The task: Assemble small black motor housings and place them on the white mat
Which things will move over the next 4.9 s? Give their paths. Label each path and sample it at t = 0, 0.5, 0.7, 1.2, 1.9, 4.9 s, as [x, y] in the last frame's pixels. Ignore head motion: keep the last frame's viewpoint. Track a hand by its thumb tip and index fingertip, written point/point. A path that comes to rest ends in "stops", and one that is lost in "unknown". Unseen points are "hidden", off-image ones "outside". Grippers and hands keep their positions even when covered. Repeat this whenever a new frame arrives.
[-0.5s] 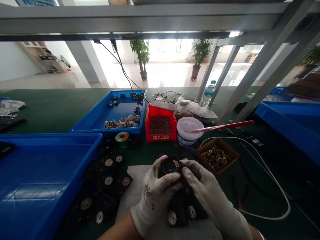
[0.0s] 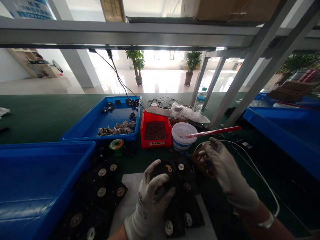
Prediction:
black motor housing: [164, 177] [163, 175] [162, 174] [161, 177] [164, 178] [136, 191]
red-handled brush: [214, 132] [202, 125] [239, 129] [218, 193] [227, 185] [212, 142]
left hand: [166, 184]/[165, 180] [166, 180]/[151, 160] [165, 179]/[151, 159] [167, 180]/[153, 159] [166, 184]/[158, 165] [131, 200]/[120, 180]
right hand: [201, 141]/[203, 139] [193, 118]/[193, 127] [220, 120]/[214, 126] [223, 193]/[216, 202] [222, 173]/[215, 180] [166, 195]/[160, 192]

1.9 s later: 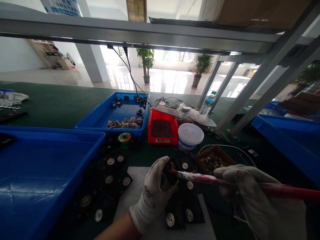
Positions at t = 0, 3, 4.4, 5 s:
black motor housing: [170, 173] [142, 182] [160, 232] outside
red-handled brush: [235, 185] [222, 141] stops
left hand: [171, 179]/[166, 160] [137, 190]/[128, 171] outside/[142, 198] outside/[147, 203]
right hand: [232, 172]/[224, 178] [171, 189]/[165, 186] [168, 221]/[166, 216] [170, 228]/[167, 225]

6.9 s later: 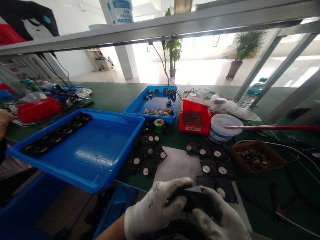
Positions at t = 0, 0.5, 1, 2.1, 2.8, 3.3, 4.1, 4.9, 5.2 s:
black motor housing: [194, 200] [176, 193] [180, 194] [185, 195] [189, 193] [193, 202] [197, 217] [197, 216] [197, 218]
small blue battery: hidden hidden [247, 192] [247, 192] [249, 193] [291, 221] [222, 220] [222, 209] [220, 217]
left hand: [181, 199]/[193, 181] [174, 190]/[181, 177] [179, 201]/[186, 191] [183, 194]/[187, 179] [188, 190]/[189, 179] [193, 201]/[186, 180] [205, 226]/[203, 201] [201, 222]/[201, 195] [198, 228]/[204, 200]
right hand: [192, 202]/[190, 190] [179, 198]/[183, 183] [187, 195]/[184, 188] [193, 189]/[190, 182] [251, 192]/[251, 186] [285, 232]/[266, 220] [211, 206]/[212, 222] [206, 222]/[205, 199] [204, 223]/[201, 209]

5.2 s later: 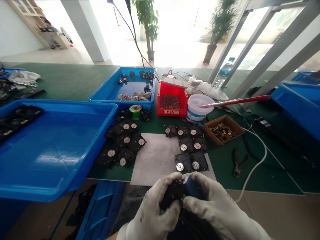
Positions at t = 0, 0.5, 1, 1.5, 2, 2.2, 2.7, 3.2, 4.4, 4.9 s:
black motor housing: [174, 194] [173, 192] [172, 194] [171, 193] [170, 193] [171, 193] [171, 193] [171, 194] [169, 193] [169, 184]
small blue battery: [193, 188] [191, 194] [192, 194] [190, 195] [192, 193] [193, 194] [194, 194] [194, 194] [194, 197] [197, 189]
left hand: [176, 202]/[180, 176] [175, 192]/[175, 173] [174, 195]/[175, 175] [174, 195]/[174, 175] [173, 194]/[173, 174] [173, 194]/[174, 175] [174, 195]/[174, 174] [173, 194]/[174, 174] [167, 192]/[169, 175] [170, 183]/[168, 168]
right hand: [180, 196]/[178, 185] [194, 180]/[190, 184] [187, 183]/[190, 194] [185, 183]/[188, 194] [184, 183]/[188, 194] [185, 185]/[187, 194] [186, 184]/[188, 193] [186, 184]/[188, 193] [184, 188]/[188, 198] [189, 195]/[189, 179]

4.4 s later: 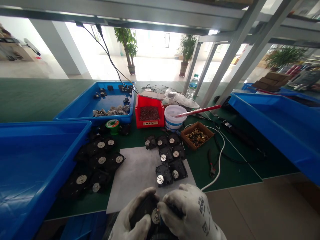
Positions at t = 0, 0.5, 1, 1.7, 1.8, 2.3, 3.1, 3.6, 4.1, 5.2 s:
black motor housing: [149, 213] [146, 203] [148, 205] [148, 206] [148, 206] [147, 207] [123, 147] [122, 149] stops
small blue battery: [171, 211] [170, 201] [165, 206] [165, 207] [165, 207] [165, 207] [184, 192] [203, 184] [182, 168] [179, 190]
black motor housing: [150, 143] [150, 143] [150, 143] [150, 143] [150, 143] [150, 143] [150, 143] [151, 142] [167, 169] [157, 189]
left hand: [147, 211]/[150, 191] [148, 201]/[148, 184] [151, 203]/[151, 185] [152, 204]/[152, 185] [152, 205]/[152, 186] [150, 206]/[150, 187] [131, 147]/[133, 138] [151, 151]/[149, 131] [156, 178]/[174, 159] [158, 189]/[161, 179]
right hand: [163, 203]/[168, 213] [165, 210]/[165, 192] [164, 193]/[161, 198] [163, 194]/[161, 200] [163, 194]/[161, 200] [162, 194]/[160, 200] [183, 182]/[180, 183] [187, 183]/[191, 169] [167, 170]/[166, 163] [163, 185]/[162, 181]

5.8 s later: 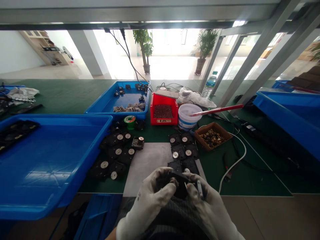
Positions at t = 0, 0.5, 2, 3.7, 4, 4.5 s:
small blue battery: [202, 189] [194, 195] [178, 199] [196, 214] [181, 206] [179, 206]
black motor housing: [174, 183] [177, 194] [161, 195] [161, 195] [164, 198] [164, 200]
left hand: [175, 183]/[175, 173] [188, 212]/[179, 175] [163, 196]/[166, 179] [163, 195]/[165, 178] [165, 200]/[169, 180] [166, 202]/[171, 182]
right hand: [186, 179]/[182, 174] [176, 195]/[175, 181] [174, 189]/[172, 194] [183, 187]/[186, 201] [183, 187]/[176, 184] [179, 186]/[173, 186]

